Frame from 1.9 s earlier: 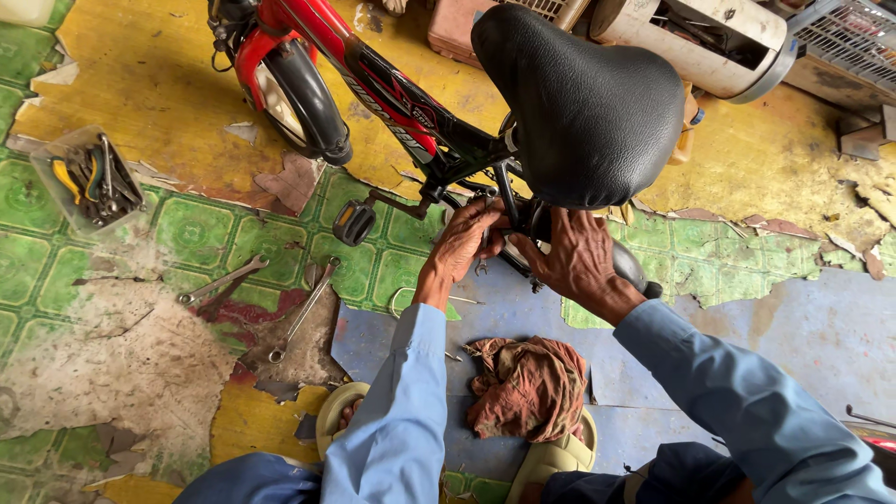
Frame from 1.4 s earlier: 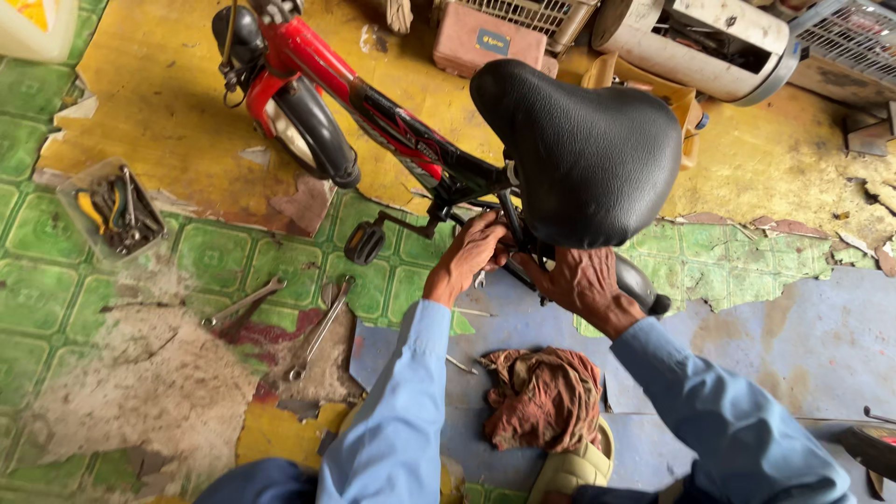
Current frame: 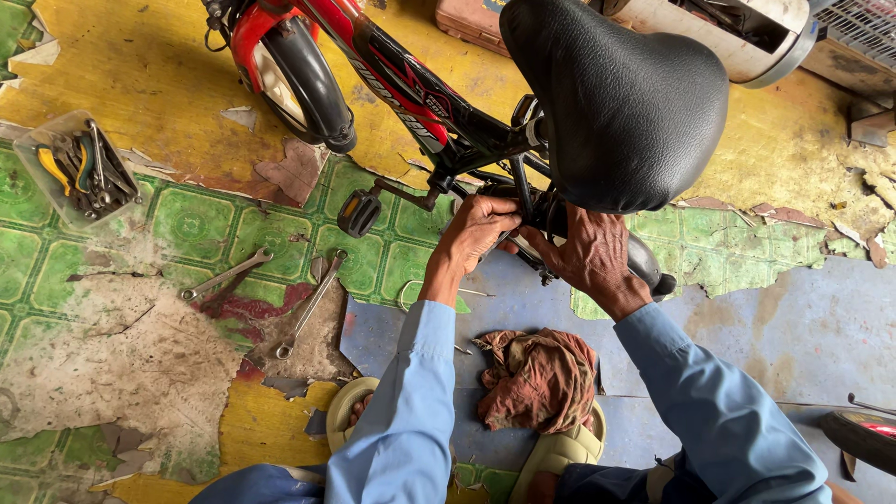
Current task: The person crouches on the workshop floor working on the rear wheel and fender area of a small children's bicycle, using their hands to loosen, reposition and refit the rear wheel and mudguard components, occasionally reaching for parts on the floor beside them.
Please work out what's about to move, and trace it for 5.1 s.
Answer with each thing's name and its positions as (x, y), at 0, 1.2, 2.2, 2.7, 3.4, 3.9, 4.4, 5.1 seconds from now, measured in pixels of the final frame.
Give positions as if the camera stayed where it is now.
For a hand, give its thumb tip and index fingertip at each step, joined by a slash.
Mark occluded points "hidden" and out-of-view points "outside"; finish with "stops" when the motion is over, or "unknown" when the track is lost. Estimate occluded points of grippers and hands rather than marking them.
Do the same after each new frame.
small steel wrench: (504, 245) hidden hidden hidden (506, 254) hidden hidden (498, 190)
right hand: (525, 233)/(558, 189) (522, 236)/(553, 198) (547, 218)/(564, 196) (549, 217)/(563, 194) (552, 214)/(570, 185) (548, 217)/(562, 191) (541, 222)/(554, 205) (540, 227)/(546, 209)

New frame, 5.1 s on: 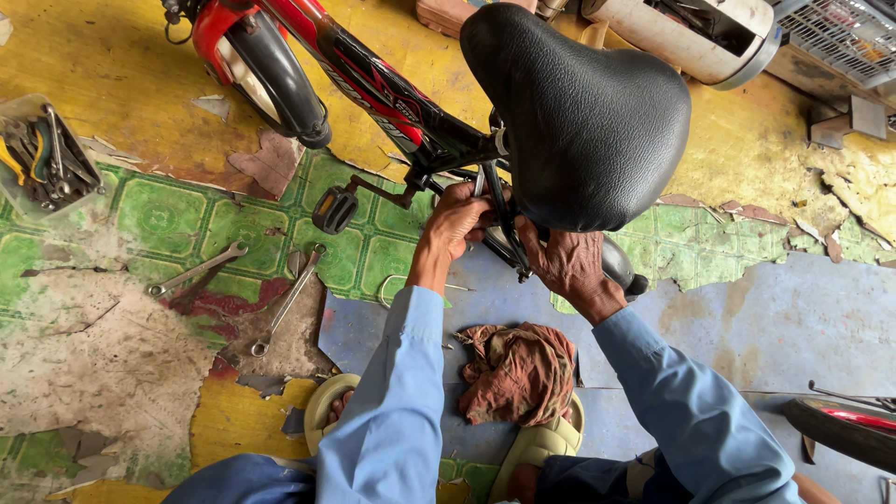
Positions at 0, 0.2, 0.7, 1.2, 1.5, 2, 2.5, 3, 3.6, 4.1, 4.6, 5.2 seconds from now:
red and black children's bicycle: (459, 140) (458, 142) (463, 142) (462, 141) (464, 136) (467, 135) (466, 133) (463, 134) (466, 134) (474, 123) stops
left hand: (505, 195)/(501, 198) (505, 201)/(504, 198) (515, 200)/(509, 202) (514, 197)/(509, 201) (515, 197)/(515, 198) (515, 198)/(517, 192) (517, 192)/(503, 195) (516, 192)/(498, 198) (509, 194)/(506, 197) (500, 206)/(504, 212) (488, 210)/(486, 212) (497, 211)/(499, 207)
right hand: (520, 221)/(526, 204) (540, 229)/(535, 217) (544, 224)/(543, 209) (541, 221)/(540, 218) (546, 211)/(543, 202) (549, 211)/(544, 198) (546, 210)/(542, 202) (544, 209)/(540, 202) (547, 209)/(542, 201) (551, 196)/(547, 179) (548, 202)/(544, 191) (542, 199)/(540, 194)

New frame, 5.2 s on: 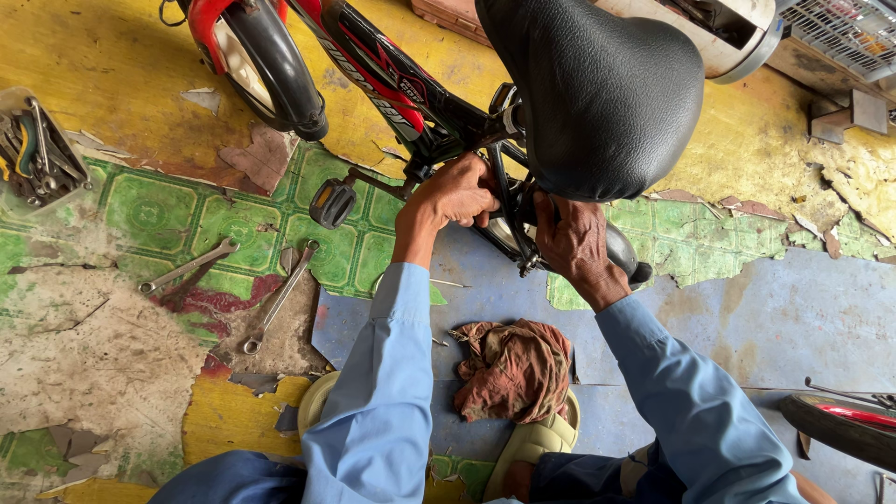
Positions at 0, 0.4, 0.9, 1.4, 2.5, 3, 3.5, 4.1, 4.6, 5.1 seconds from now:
left hand: (493, 207)/(495, 202) (506, 221)/(506, 211) (509, 225)/(517, 210) (491, 201)/(492, 184) (498, 189)/(500, 188) (495, 186)/(500, 183) (512, 212)/(513, 195) (512, 217)/(518, 198) (495, 197)/(498, 187) (497, 186)/(497, 182)
right hand: (539, 195)/(536, 190) (544, 192)/(540, 177) (546, 189)/(544, 180) (545, 191)/(541, 185) (547, 189)/(548, 183) (547, 189)/(548, 185) (551, 184)/(551, 178) (549, 184)/(550, 177) stops

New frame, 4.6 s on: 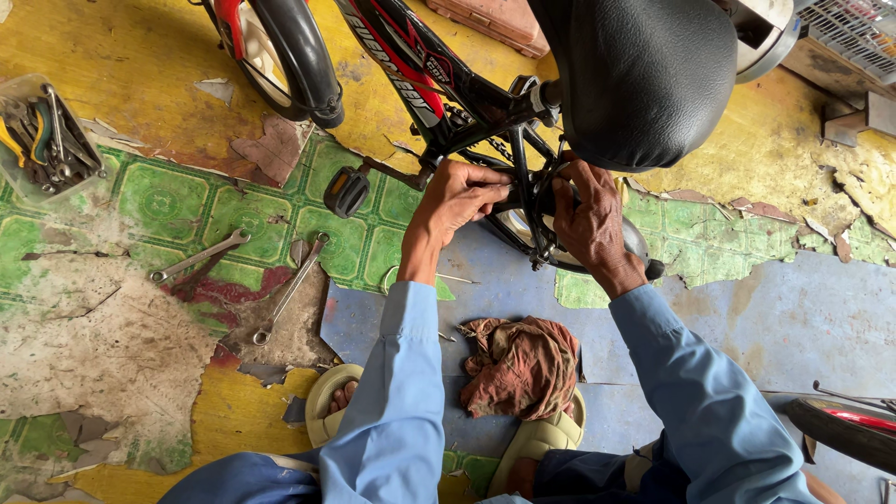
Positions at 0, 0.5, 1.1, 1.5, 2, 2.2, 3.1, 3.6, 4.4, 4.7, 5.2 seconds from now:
red and black children's bicycle: (486, 102) (485, 104) (486, 103) (489, 103) (486, 106) (486, 104) (486, 107) (487, 108) (475, 114) stops
small steel wrench: hidden hidden hidden hidden (483, 228) (488, 230) (490, 235) (504, 237) (493, 196) stops
left hand: (506, 194)/(509, 183) (508, 183)/(508, 179) (508, 174)/(507, 175) (513, 184)/(513, 180) (513, 206)/(515, 197) (514, 209)/(515, 196) (517, 211)/(518, 198) (527, 210)/(524, 202) (501, 185)/(503, 187) (494, 182)/(500, 182) (497, 180)/(502, 178)
right hand: (560, 182)/(560, 175) (559, 184)/(556, 177) (559, 184)/(558, 179) (560, 181)/(561, 176) (560, 186)/(557, 181) (560, 185)/(560, 179) (532, 217)/(555, 181) (532, 213)/(555, 181) (526, 218)/(545, 183) stops

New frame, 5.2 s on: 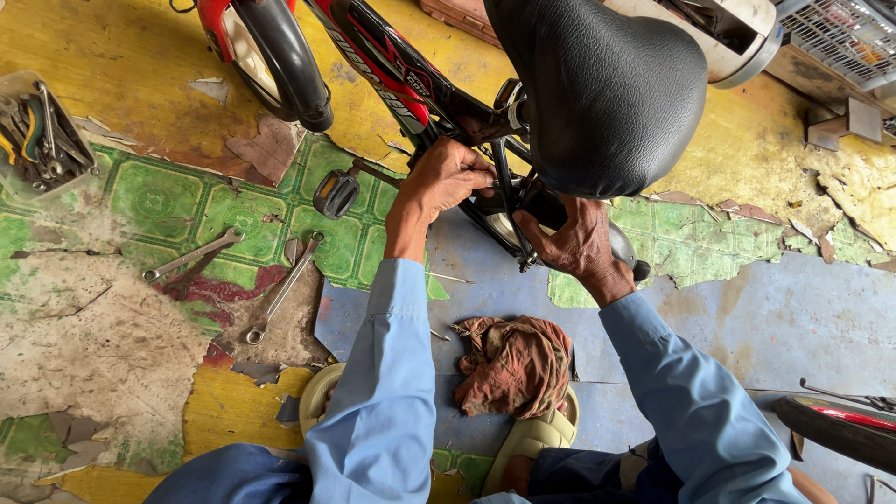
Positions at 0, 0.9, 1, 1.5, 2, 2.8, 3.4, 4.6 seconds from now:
red and black children's bicycle: (469, 115) (475, 111) (475, 112) (478, 109) (477, 109) (474, 108) (472, 110) (485, 102)
small steel wrench: (483, 193) (470, 221) (477, 229) (496, 238) (501, 238) (493, 189) hidden (497, 184)
left hand: (491, 181)/(495, 178) (504, 201)/(502, 197) (509, 209)/(505, 201) (516, 211)/(516, 201) (519, 212)/(519, 204) (491, 193)/(497, 186) (492, 183)/(489, 176) (504, 186)/(507, 176)
right hand: (519, 216)/(534, 188) (522, 213)/(545, 184) (523, 213)/(546, 184) (527, 211)/(549, 182) (525, 212)/(546, 184) (523, 209)/(545, 184) (521, 213)/(544, 182) (529, 204)/(552, 176)

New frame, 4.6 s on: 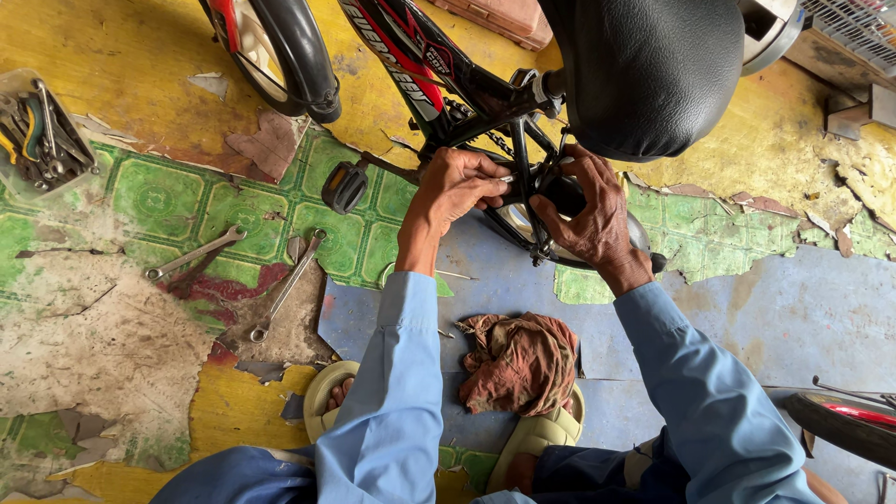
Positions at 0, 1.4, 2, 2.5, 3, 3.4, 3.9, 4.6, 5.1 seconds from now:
small steel wrench: (501, 179) (511, 195) (500, 166) (499, 186) (498, 205) (503, 235) hidden hidden (471, 213)
left hand: (508, 182)/(511, 171) (512, 200)/(519, 194) (499, 168)/(494, 174) (511, 161)/(508, 169) (506, 192)/(507, 187) (516, 213)/(520, 209) (505, 179)/(502, 171) (504, 171)/(506, 176) (503, 197)/(508, 187)

